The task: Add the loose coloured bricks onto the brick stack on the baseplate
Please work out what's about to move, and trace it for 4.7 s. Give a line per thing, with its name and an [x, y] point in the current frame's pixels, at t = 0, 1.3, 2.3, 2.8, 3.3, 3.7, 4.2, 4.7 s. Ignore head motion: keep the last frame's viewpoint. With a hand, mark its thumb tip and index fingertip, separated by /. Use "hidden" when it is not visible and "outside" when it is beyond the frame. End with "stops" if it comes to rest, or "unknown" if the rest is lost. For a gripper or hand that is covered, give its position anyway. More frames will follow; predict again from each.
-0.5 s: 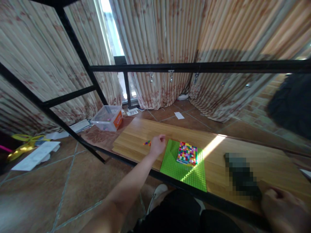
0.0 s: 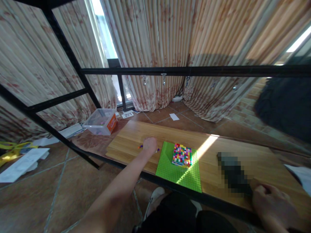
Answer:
left hand: [155, 144]/[157, 145] [180, 146]/[182, 146] [180, 148]/[182, 145] [162, 134]/[164, 132] [144, 137]/[145, 134] [144, 144]/[146, 141] [151, 144]/[153, 142] [167, 149]/[171, 146]

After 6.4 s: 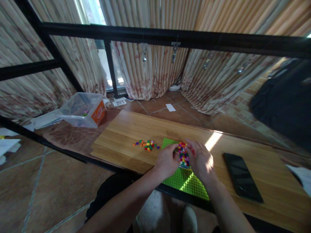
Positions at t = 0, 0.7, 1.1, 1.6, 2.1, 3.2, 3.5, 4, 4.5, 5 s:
left hand: [178, 153]/[181, 146] [178, 154]/[181, 146] [178, 154]/[181, 147] [178, 154]/[181, 147] [178, 154]/[181, 147] [157, 144]/[159, 139] [152, 148]/[156, 146] [159, 145]/[160, 147] [185, 151]/[183, 147] [184, 155]/[182, 150]
right hand: [188, 147]/[185, 140] [190, 148]/[186, 143] [187, 147]/[185, 143] [192, 145]/[192, 142] [187, 146]/[187, 143] [192, 145]/[192, 143] [197, 145]/[197, 144] [199, 145]/[198, 143] [183, 154]/[179, 149] [183, 155]/[179, 152]

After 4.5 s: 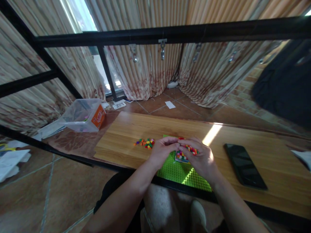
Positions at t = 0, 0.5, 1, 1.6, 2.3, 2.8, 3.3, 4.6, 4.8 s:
small dark purple brick: [158, 145] [158, 145] [158, 145] [158, 145] [158, 145] [158, 145] hidden [177, 142] [191, 136]
left hand: [182, 145]/[181, 142] [182, 149]/[180, 145] [176, 146]/[177, 142] [178, 149]/[180, 145] [175, 147]/[177, 144] [156, 145]/[159, 144] [161, 145]/[163, 146] [180, 141]/[180, 147] [171, 135]/[172, 139]
right hand: [181, 148]/[177, 144] [182, 149]/[178, 147] [192, 142]/[191, 141] [187, 141]/[188, 139] [187, 142]/[188, 138] [193, 140]/[194, 137] [194, 139]/[194, 137] [181, 146]/[178, 143] [194, 138]/[192, 137]

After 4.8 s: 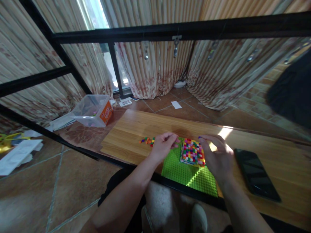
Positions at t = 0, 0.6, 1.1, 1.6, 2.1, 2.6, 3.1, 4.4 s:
left hand: [178, 135]/[179, 139] [177, 135]/[178, 138] [181, 143]/[182, 142] [185, 152]/[186, 145] [163, 137]/[164, 133] [156, 141]/[157, 141] [162, 142]/[162, 143] [187, 145]/[186, 143]
right hand: [203, 140]/[200, 138] [198, 141]/[197, 141] [197, 142]/[197, 141] [198, 142]/[197, 141] [207, 140]/[205, 139] [208, 140]/[207, 141] [207, 141]/[207, 141] [189, 144]/[186, 141]

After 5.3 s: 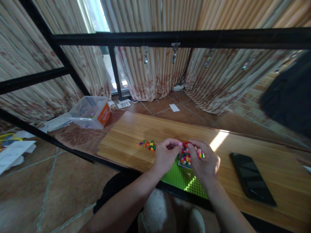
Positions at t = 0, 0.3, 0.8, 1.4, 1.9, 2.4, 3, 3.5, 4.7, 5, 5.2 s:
small red brick: [188, 143] [207, 139] [202, 143] [199, 145] [197, 146] [201, 147] [197, 147] [195, 146] hidden hidden hidden
left hand: [183, 146]/[181, 145] [181, 146]/[179, 145] [182, 147]/[180, 146] [182, 147]/[180, 146] [181, 147]/[180, 146] [181, 147]/[180, 146] [182, 148]/[181, 146] [182, 148]/[181, 147] [184, 151]/[183, 149] [185, 150]/[185, 149] [186, 150]/[186, 149]
right hand: [190, 146]/[188, 143] [206, 143]/[209, 141] [202, 145]/[201, 143] [201, 146]/[200, 146] [200, 147]/[196, 147] [203, 147]/[200, 148] [199, 148]/[197, 147] [197, 147]/[196, 147] [196, 144]/[194, 145] [189, 149]/[187, 145] [184, 150]/[182, 148]

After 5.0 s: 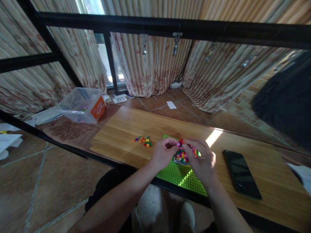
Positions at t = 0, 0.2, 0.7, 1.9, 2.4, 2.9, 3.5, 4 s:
small pink brick: [178, 144] [178, 145] [196, 140] [191, 142] [191, 142] hidden hidden hidden
right hand: [185, 146]/[183, 142] [180, 147]/[177, 144] [197, 142]/[195, 142] [192, 144]/[192, 141] [192, 143]/[192, 140] [195, 142]/[196, 138] [180, 150]/[178, 146] [189, 147]/[187, 146]

